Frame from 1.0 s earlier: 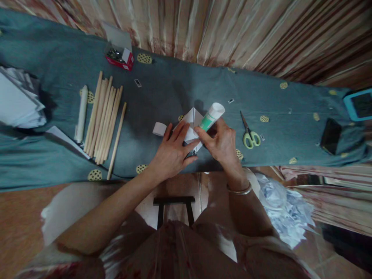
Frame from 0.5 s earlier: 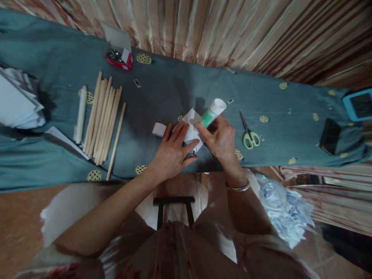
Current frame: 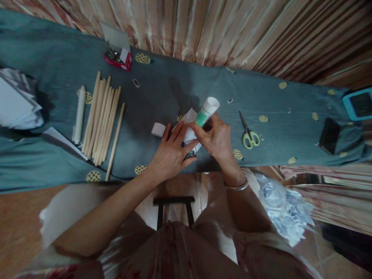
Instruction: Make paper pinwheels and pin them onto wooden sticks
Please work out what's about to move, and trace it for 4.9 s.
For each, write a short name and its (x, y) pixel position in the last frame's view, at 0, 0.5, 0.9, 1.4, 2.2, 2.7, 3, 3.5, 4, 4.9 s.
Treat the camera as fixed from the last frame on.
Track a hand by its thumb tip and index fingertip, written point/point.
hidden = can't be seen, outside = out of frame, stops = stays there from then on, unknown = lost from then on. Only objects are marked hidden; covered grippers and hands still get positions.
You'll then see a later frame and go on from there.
green and white glue stick: (205, 114) (207, 117) (211, 116) (204, 115) (229, 112) (223, 113) (212, 116) (199, 121) (196, 123) (155, 106)
white glue stick cap: (158, 129) (158, 129) (158, 129) (158, 129) (158, 129) (159, 134) (160, 134) (167, 130) (170, 130) (137, 119)
left hand: (194, 157)/(199, 142) (194, 158)/(199, 141) (194, 158)/(198, 142) (195, 158)/(199, 141) (195, 158)/(197, 142) (173, 135)/(162, 120) (166, 136)/(163, 123) (173, 136)/(170, 125) (173, 136)/(172, 126) (150, 119)/(147, 113)
right hand: (190, 124)/(198, 121) (192, 127)/(200, 125) (195, 126)/(204, 124) (189, 124)/(200, 124) (212, 115)/(215, 119) (217, 112)/(213, 118) (206, 117)/(202, 117) (194, 125)/(191, 124) (189, 126)/(187, 128) (200, 126)/(198, 126)

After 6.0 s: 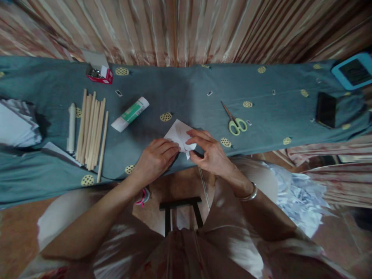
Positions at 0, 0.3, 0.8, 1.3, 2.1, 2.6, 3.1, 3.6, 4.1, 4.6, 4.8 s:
left hand: (177, 153)/(181, 150) (179, 155)/(182, 153) (177, 157)/(184, 152) (178, 155)/(182, 151) (177, 156)/(183, 152) (178, 155)/(181, 152) (167, 148)/(173, 145) (178, 158)/(179, 153) (175, 158)/(178, 156) stops
right hand: (192, 151)/(185, 146) (188, 152)/(185, 153) (186, 149)/(186, 151) (186, 149)/(186, 151) (188, 147)/(180, 145) (189, 149)/(179, 146) (193, 141)/(189, 133) (192, 146)/(187, 142) (189, 156)/(185, 147) (186, 163)/(183, 155) (190, 156)/(185, 151)

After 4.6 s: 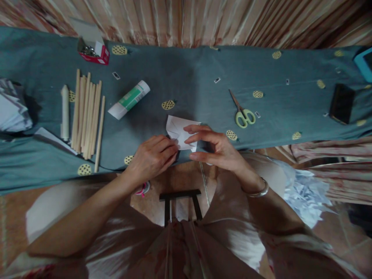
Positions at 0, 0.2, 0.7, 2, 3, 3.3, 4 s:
right hand: (188, 155)/(186, 146) (193, 147)/(188, 142) (186, 143)/(184, 145) (186, 138)/(185, 142) (184, 140)/(185, 140) (185, 141)/(184, 140) (188, 144)/(178, 142)

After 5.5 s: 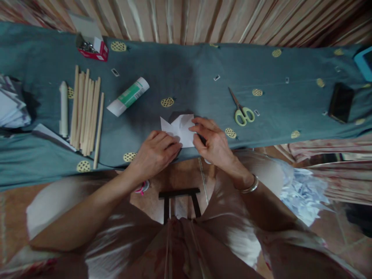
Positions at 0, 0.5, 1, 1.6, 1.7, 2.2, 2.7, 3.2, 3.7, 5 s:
right hand: (196, 136)/(188, 132) (194, 147)/(191, 141) (187, 139)/(185, 141) (184, 137)/(183, 140) (183, 137)/(183, 139) (182, 138)/(183, 139) (183, 138)/(182, 142) (186, 142)/(177, 142) (190, 142)/(179, 140) (198, 136)/(193, 135)

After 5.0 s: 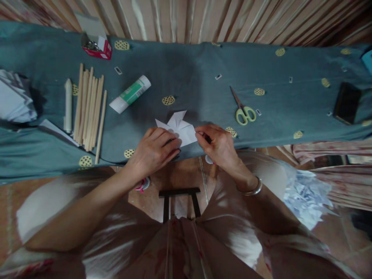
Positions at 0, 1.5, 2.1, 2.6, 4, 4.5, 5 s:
right hand: (198, 134)/(193, 133) (185, 136)/(182, 139) (182, 138)/(180, 135) (183, 136)/(181, 136) (185, 140)/(176, 138) (185, 139)/(175, 136) (185, 139)/(174, 135)

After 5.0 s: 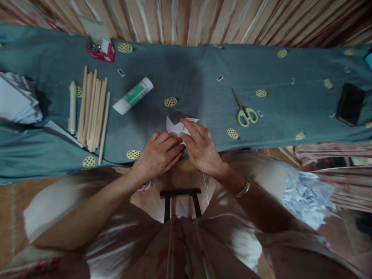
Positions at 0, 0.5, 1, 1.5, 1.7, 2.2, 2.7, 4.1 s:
white paper pinwheel: (180, 129) (180, 130) (181, 130) (181, 130) (182, 130) (180, 130) (183, 125) (168, 114)
left hand: (181, 153)/(184, 148) (181, 152)/(184, 148) (181, 152)/(184, 148) (180, 152)/(184, 148) (181, 153)/(184, 148) (180, 152)/(185, 148) (179, 134)/(167, 109) (167, 110)/(167, 116)
right hand: (187, 141)/(176, 136) (189, 140)/(178, 138) (192, 140)/(180, 135) (189, 141)/(178, 138) (195, 136)/(187, 125) (187, 139)/(185, 120) (189, 130)/(194, 110) (176, 124)/(175, 124)

